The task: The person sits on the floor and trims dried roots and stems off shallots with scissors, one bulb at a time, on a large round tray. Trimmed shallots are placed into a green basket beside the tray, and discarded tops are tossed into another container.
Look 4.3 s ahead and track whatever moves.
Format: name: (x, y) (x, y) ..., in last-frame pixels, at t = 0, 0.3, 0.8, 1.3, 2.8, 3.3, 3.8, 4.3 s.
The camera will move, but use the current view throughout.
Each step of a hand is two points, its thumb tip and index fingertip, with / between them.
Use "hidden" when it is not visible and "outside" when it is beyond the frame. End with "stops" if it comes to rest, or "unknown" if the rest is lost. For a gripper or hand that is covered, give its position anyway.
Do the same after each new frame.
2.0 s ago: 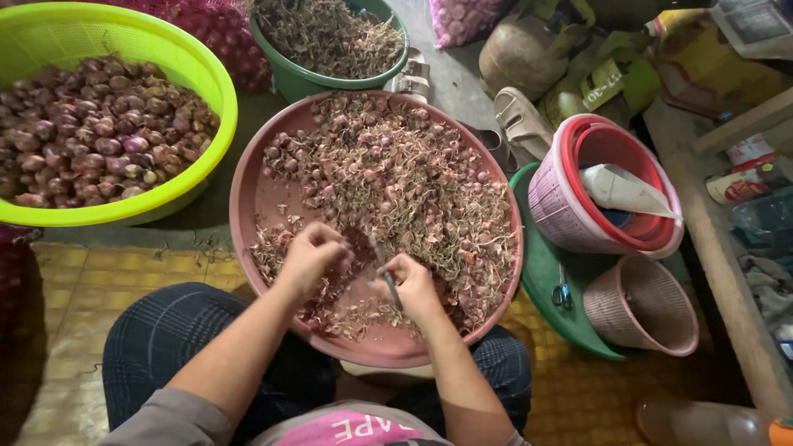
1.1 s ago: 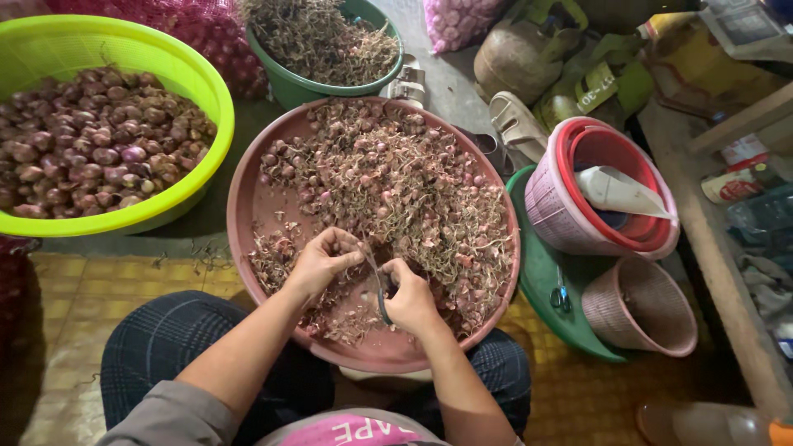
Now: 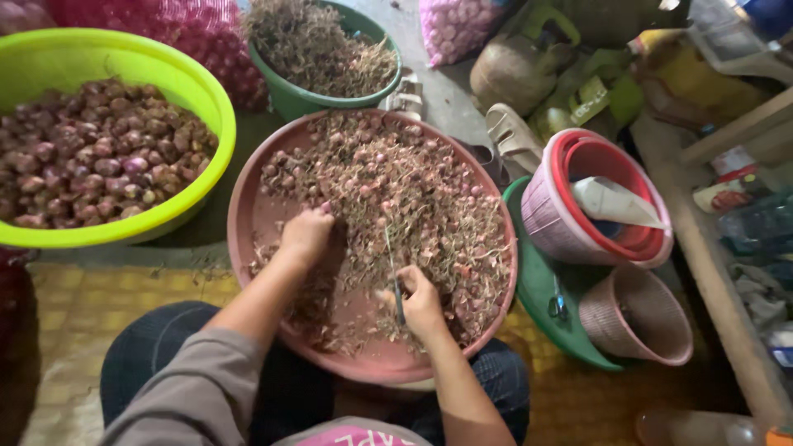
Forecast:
black-handled scissors: (395, 282) (393, 282) (367, 288) (400, 216) (387, 238) (358, 257) (376, 281) (365, 286)
small shallot: hidden hidden hidden hidden hidden (348, 248) (338, 253) (337, 261)
left hand: (330, 218)/(331, 220) (334, 223)/(333, 222) (344, 268)/(343, 262) (332, 249)/(332, 246) (318, 246)/(315, 240) (339, 248)/(344, 243) (333, 258)/(333, 244) (337, 268)/(335, 253)
right hand: (379, 294)/(395, 280) (376, 292)/(392, 275) (359, 305)/(369, 285) (389, 226)/(403, 215) (379, 249)/(395, 232) (345, 256)/(355, 228) (359, 293)/(377, 262) (357, 306)/(375, 289)

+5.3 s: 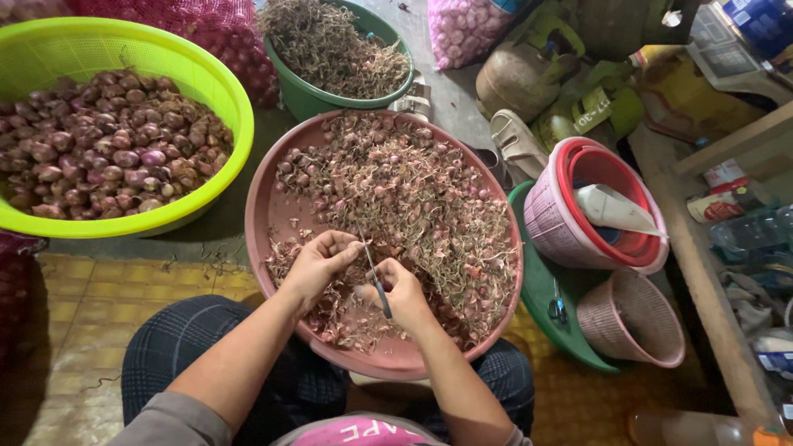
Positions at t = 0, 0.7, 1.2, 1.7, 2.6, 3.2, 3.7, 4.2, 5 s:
black-handled scissors: (375, 278) (402, 277) (412, 282) (392, 288) (395, 286) (389, 291) (413, 284) (407, 286) (393, 292)
small shallot: hidden hidden (365, 236) (366, 261) (360, 255) (362, 272) hidden hidden hidden
left hand: (352, 249)/(354, 241) (342, 215)/(351, 216) (365, 245)/(362, 233) (362, 266)/(362, 256) (360, 261)/(358, 246) (368, 280)/(353, 258) (350, 247)/(349, 242) (352, 246)/(353, 240) (367, 261)/(369, 260)
right hand: (357, 289)/(371, 278) (386, 290)/(398, 277) (394, 286)/(405, 273) (385, 315)/(403, 288) (382, 307)/(404, 286) (382, 318)/(395, 298) (395, 296)/(410, 278) (391, 297)/(408, 283) (384, 314)/(396, 294)

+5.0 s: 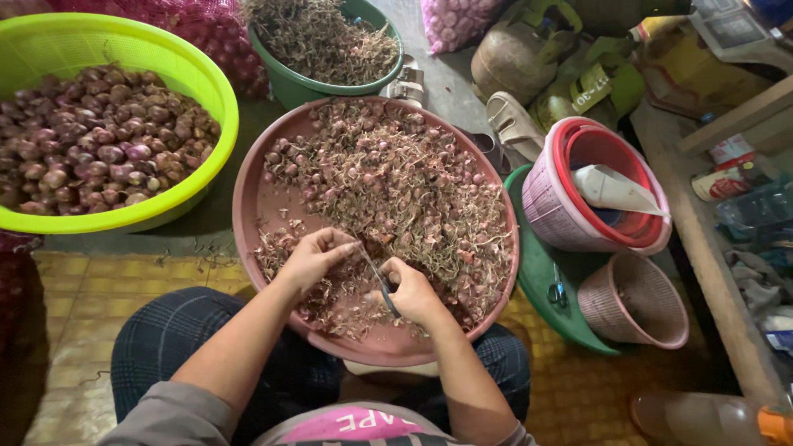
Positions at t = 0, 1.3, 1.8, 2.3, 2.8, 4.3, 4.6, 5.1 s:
black-handled scissors: (378, 276) (384, 267) (364, 244) (379, 239) (378, 249) (370, 261) (382, 255) (379, 266)
small shallot: hidden (313, 181) (324, 197) (350, 243) (356, 249) hidden hidden hidden
left hand: (350, 246)/(353, 245) (312, 184)/(311, 181) (316, 187)/(321, 186) (354, 250)/(355, 235) (352, 252)/(364, 251) (333, 234)/(333, 231) (254, 160)/(221, 123) (331, 207)/(331, 200)
right hand: (369, 298)/(381, 278) (370, 279)/(384, 266) (348, 262)/(364, 247) (363, 238)/(374, 219) (362, 250)/(368, 228) (355, 269)/(374, 255) (366, 264)/(386, 253) (360, 275)/(379, 258)

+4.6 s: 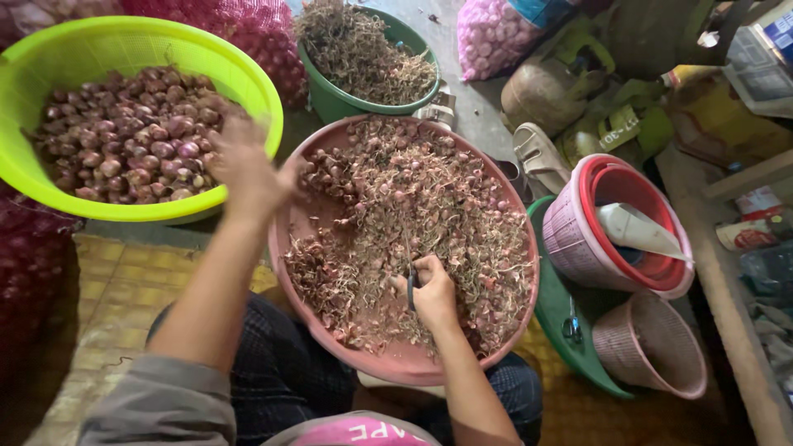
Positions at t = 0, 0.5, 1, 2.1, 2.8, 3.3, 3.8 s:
black-handled scissors: (410, 273) (405, 283) (391, 273) (400, 282) (405, 268) (389, 272) (393, 281)
small shallot: hidden (359, 212) (374, 246) (380, 256) hidden hidden hidden
small shallot: hidden hidden hidden hidden hidden (368, 221) (375, 251)
left hand: (302, 169)/(277, 132) (364, 220)/(365, 213) (375, 247)/(369, 242) (375, 260)/(377, 247) (315, 177)/(315, 178) (359, 223)/(359, 220) (370, 250)/(369, 247)
right hand: (394, 280)/(413, 270) (387, 290)/(405, 274) (379, 286)/(396, 274) (391, 302)/(407, 281) (391, 285)/(406, 270) (376, 292)/(394, 271) (378, 298)/(394, 281)

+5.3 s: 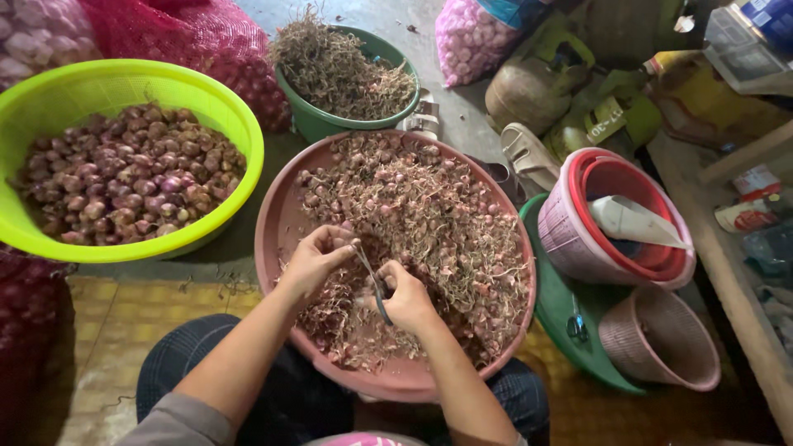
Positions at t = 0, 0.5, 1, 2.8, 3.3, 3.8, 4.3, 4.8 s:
black-handled scissors: (374, 279) (390, 298) (376, 314) (382, 270) (378, 262) (381, 268) stops
smartphone: hidden hidden hidden hidden hidden outside (78, 396) (76, 405)
left hand: (353, 248)/(353, 235) (348, 279)/(349, 265) (346, 293)/(339, 289) unknown
right hand: (359, 301)/(376, 282) (371, 312)/(390, 295) (364, 335)/(380, 320) (369, 267)/(389, 241) (367, 266)/(387, 240) (368, 265)/(387, 240) (365, 264)/(386, 237) (368, 266)/(392, 239)

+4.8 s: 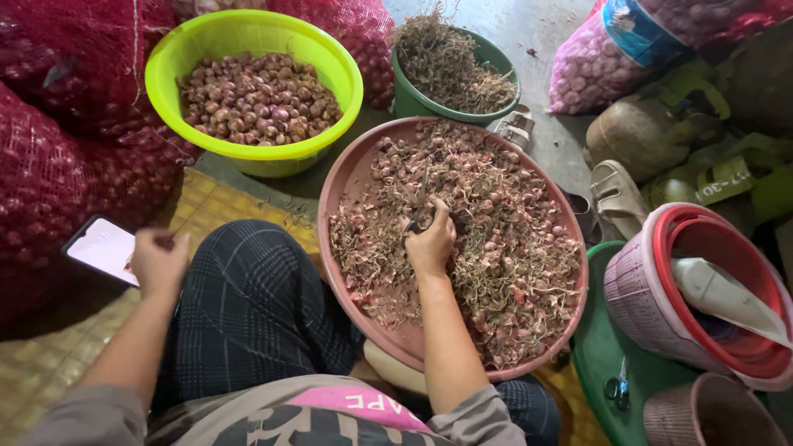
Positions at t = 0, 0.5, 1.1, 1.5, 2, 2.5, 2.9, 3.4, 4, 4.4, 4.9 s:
black-handled scissors: (416, 223) (424, 220) (417, 219) (411, 233) (409, 244) (395, 250) (397, 257) (403, 257) (427, 261) (442, 265) (436, 257)
small shallot: hidden hidden (402, 208) (394, 224) (380, 219) (381, 228) (384, 228) (381, 227) hidden hidden hidden
left hand: (192, 224)/(165, 220) (377, 165)/(382, 162) (393, 199)/(396, 194) (386, 222)/(390, 218) (378, 219)/(385, 211) (379, 225)/(382, 222) (379, 226)/(382, 219) (378, 231)/(382, 220) (396, 207)/(396, 207) (406, 201)/(408, 195) (369, 230)/(372, 223)
right hand: (402, 216)/(435, 195) (409, 215)/(440, 193) (402, 213)/(424, 191) (394, 231)/(415, 199) (386, 242)/(414, 233) (381, 261)/(402, 252) (381, 270)/(404, 259) (387, 278)/(409, 263) (408, 267)/(428, 260) (423, 264)/(443, 257) (417, 264)/(435, 255)

